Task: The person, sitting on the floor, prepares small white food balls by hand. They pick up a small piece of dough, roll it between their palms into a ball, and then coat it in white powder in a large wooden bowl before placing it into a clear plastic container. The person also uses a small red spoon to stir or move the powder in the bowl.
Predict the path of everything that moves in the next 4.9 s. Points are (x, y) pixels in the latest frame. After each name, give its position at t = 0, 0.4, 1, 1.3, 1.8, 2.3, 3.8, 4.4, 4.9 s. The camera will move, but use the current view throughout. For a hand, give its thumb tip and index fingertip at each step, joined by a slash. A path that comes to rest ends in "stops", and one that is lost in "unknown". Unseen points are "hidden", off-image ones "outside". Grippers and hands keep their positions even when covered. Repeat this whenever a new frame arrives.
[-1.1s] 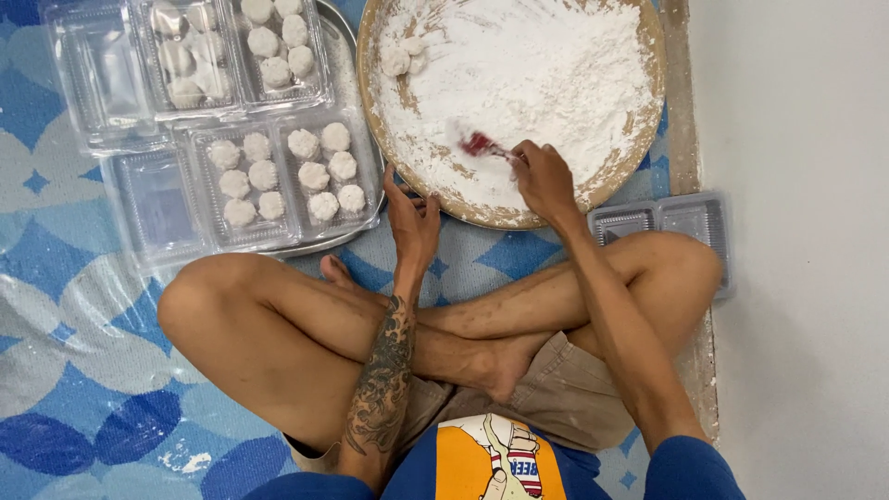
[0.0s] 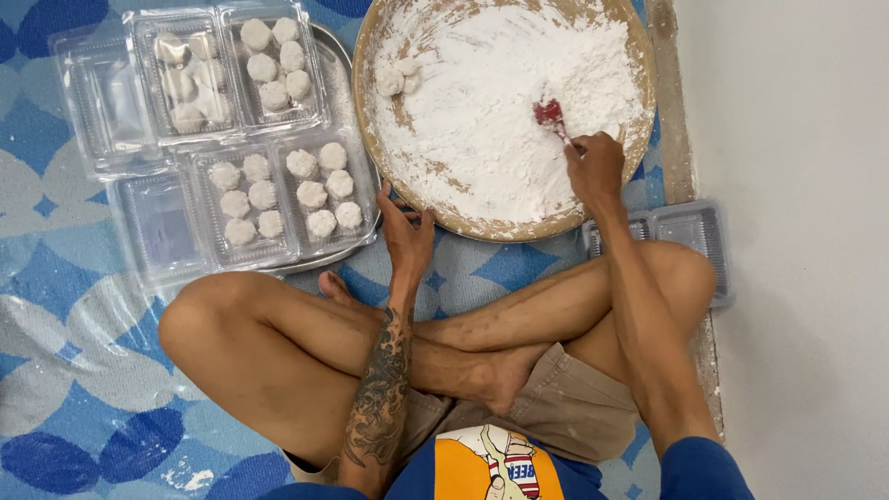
small red spoon: (553, 118) (519, 111) (543, 111) (455, 147) (482, 147) (502, 169) (531, 202) (544, 164) (541, 159)
left hand: (428, 212)/(387, 182) (429, 213)/(389, 183) (427, 211)/(385, 183) (428, 209)/(388, 180) (429, 208)/(385, 181) (427, 205)/(385, 176) (442, 218)/(391, 183) (453, 219)/(396, 182) (459, 216)/(403, 182)
right hand: (565, 150)/(570, 148) (528, 144)/(532, 144) (552, 143)/(554, 144) (476, 167)/(479, 164) (504, 168)/(507, 167) (528, 177)/(532, 174) (566, 185)/(574, 187) (563, 168)/(579, 173) (564, 161)/(571, 164)

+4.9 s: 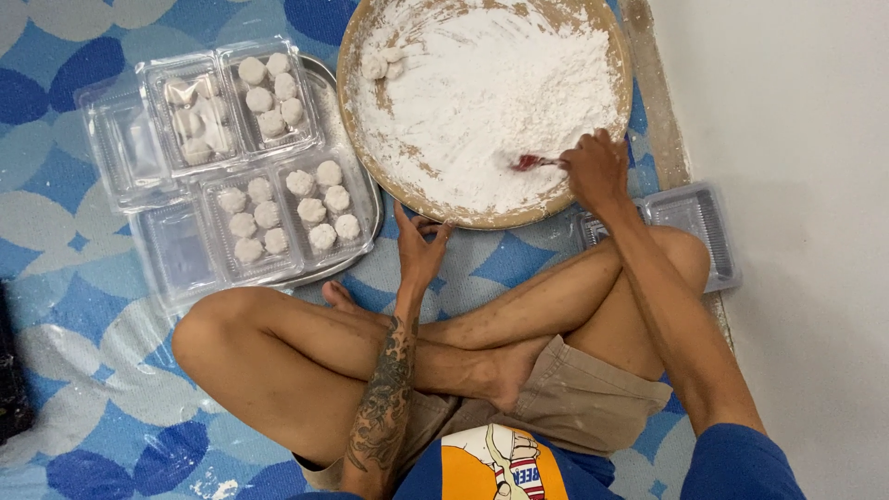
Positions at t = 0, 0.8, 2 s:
small red spoon: (533, 162) (543, 179) (492, 159)
large round wooden bowl of white powder: (485, 94) (481, 96) (501, 121)
left hand: (452, 225)/(396, 196) (444, 219)/(396, 197) (429, 219)/(416, 226)
right hand: (556, 162)/(564, 165) (559, 177)/(578, 176) (518, 172)/(521, 172)

